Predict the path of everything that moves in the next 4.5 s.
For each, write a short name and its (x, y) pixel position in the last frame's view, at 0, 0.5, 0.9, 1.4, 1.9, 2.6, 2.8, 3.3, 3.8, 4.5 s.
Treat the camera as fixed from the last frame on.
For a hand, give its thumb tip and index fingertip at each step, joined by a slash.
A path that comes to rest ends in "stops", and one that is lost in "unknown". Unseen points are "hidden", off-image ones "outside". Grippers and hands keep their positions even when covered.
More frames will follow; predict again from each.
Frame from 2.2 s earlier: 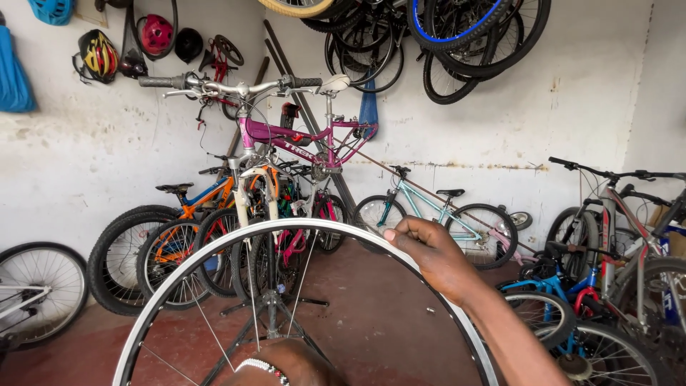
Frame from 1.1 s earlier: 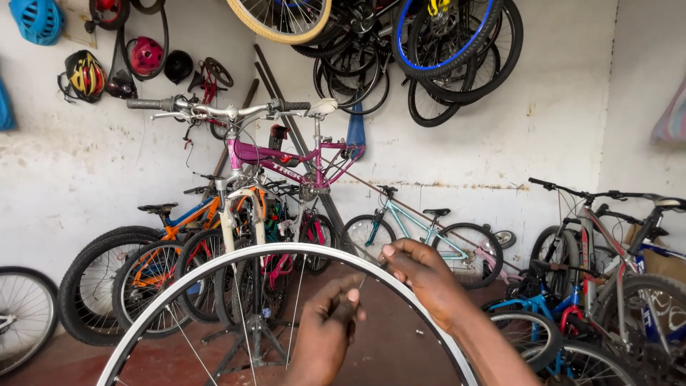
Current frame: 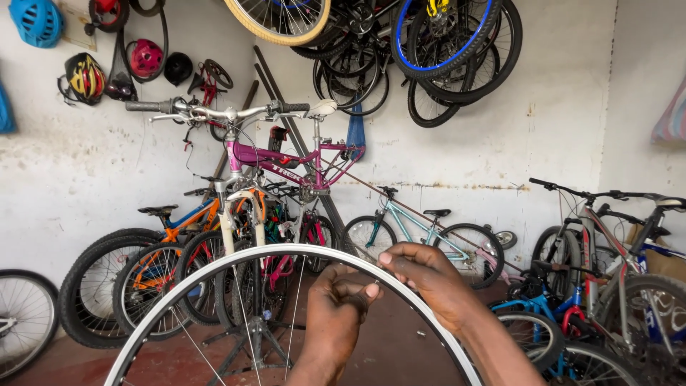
partly spoked silver and black bicycle wheel: (292, 327) (315, 326) (344, 326) (320, 341) (341, 345) (342, 359) (336, 356) (343, 365) outside outside
left hand: (375, 286)/(363, 272) (347, 278)/(349, 272) (336, 299)/(338, 285) (331, 320)/(343, 301) (332, 314)/(333, 300) (330, 321)/(330, 306) (327, 320)/(327, 308) (333, 321)/(331, 306) (331, 320)/(337, 307) (326, 308)/(326, 299)
right hand: (381, 257)/(381, 265) (345, 256)/(342, 257) (327, 268)/(329, 273) (325, 274)/(330, 286) (322, 287)/(328, 291) (321, 291)/(334, 294) (315, 289)/(324, 291) (329, 291)/(334, 293) (329, 297)/(330, 294) (325, 283)/(325, 286)

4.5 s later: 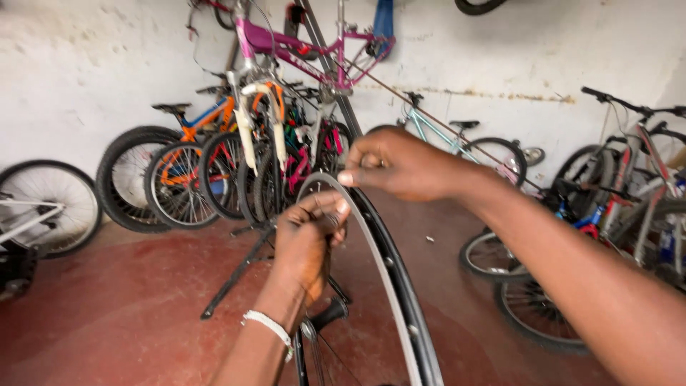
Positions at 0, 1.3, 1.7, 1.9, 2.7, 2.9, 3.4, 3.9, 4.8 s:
partly spoked silver and black bicycle wheel: (362, 289) (289, 226) (285, 232) (284, 229) (295, 212) (287, 221) (284, 257) (283, 285) (303, 308)
left hand: (345, 206)/(346, 197) (292, 193)/(289, 188) (288, 193)/(283, 187) (285, 186)/(281, 183) (330, 157)/(326, 155) (323, 172)/(319, 164) (316, 157)/(328, 161) (267, 309)/(261, 325) (297, 320)/(292, 328)
right hand: (347, 179)/(347, 182) (285, 170)/(285, 171) (284, 170)/(283, 171) (262, 144)/(295, 170) (339, 149)/(329, 135) (335, 155)/(322, 136) (336, 140)/(328, 137) (345, 122)/(342, 135) (328, 307)/(319, 336)

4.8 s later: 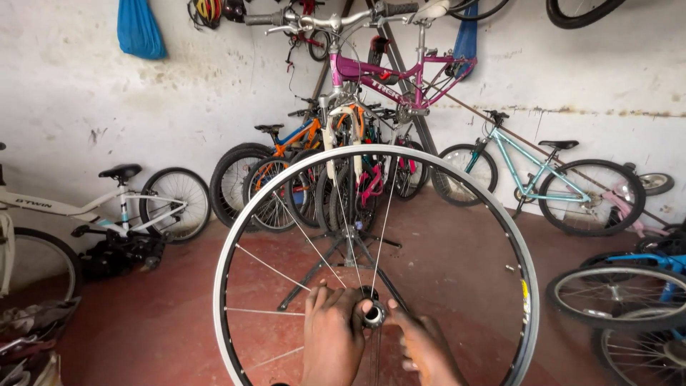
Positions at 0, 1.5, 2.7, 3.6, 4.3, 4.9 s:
partly spoked silver and black bicycle wheel: (373, 295) (372, 304) (362, 257) (361, 254) (357, 250) (357, 246)
left hand: (368, 299)/(363, 308) (366, 305)/(348, 270) (397, 275)/(398, 272) (400, 268)/(401, 268) (404, 267)/(401, 276) (401, 268)/(401, 277)
right hand: (395, 299)/(385, 326) (384, 279)/(387, 300) (409, 295)/(413, 319) (458, 296)/(445, 283) (475, 266)/(461, 262) (474, 239)/(465, 234)

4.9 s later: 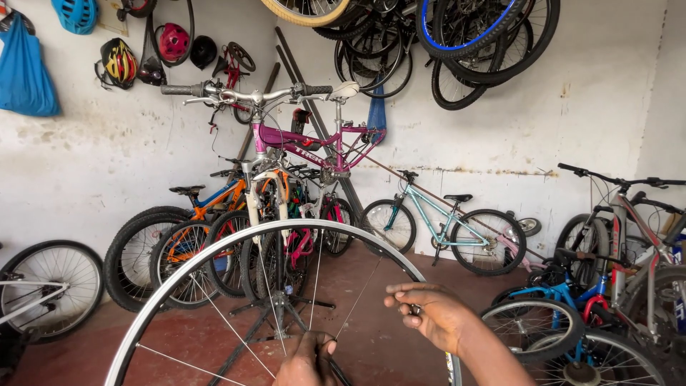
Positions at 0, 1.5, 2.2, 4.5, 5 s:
partly spoked silver and black bicycle wheel: (285, 320) (289, 310) (290, 313) (292, 304) (291, 307)
right hand: (398, 299)/(389, 294) (392, 245)/(385, 240) (402, 249)/(394, 245) stops

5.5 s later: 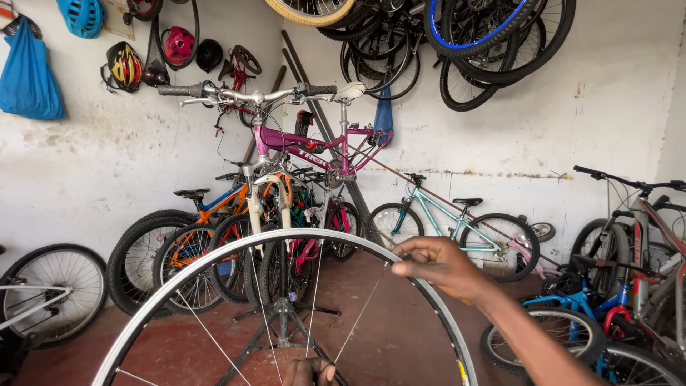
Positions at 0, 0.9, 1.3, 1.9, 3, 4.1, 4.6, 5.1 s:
partly spoked silver and black bicycle wheel: (286, 322) (276, 332) (273, 338) (272, 341) (272, 343) (275, 339) stops
left hand: (329, 360)/(331, 372) (373, 282)/(376, 267) (379, 290)/(388, 290) (384, 282)/(389, 274) (385, 283)/(385, 277) (393, 285)/(393, 281) stops
right hand: (397, 270)/(392, 256) (391, 275)/(391, 258) (393, 277)/(392, 259) (398, 283)/(395, 260) (400, 283)/(395, 262) (400, 285)/(398, 266) stops

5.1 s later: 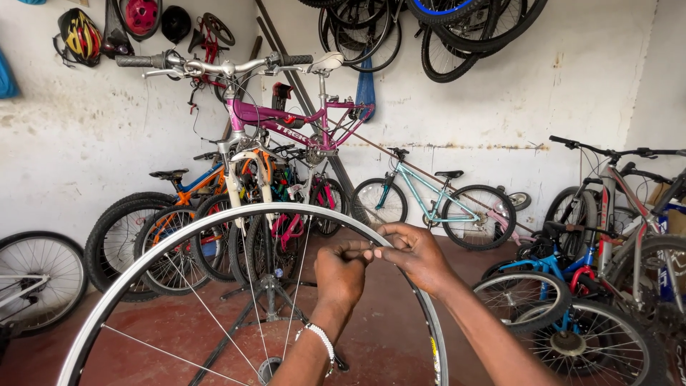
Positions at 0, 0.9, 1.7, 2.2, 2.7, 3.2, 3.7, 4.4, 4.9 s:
partly spoked silver and black bicycle wheel: (255, 307) (253, 308) (254, 307) (254, 315) (254, 327) (253, 326) (253, 318) stops

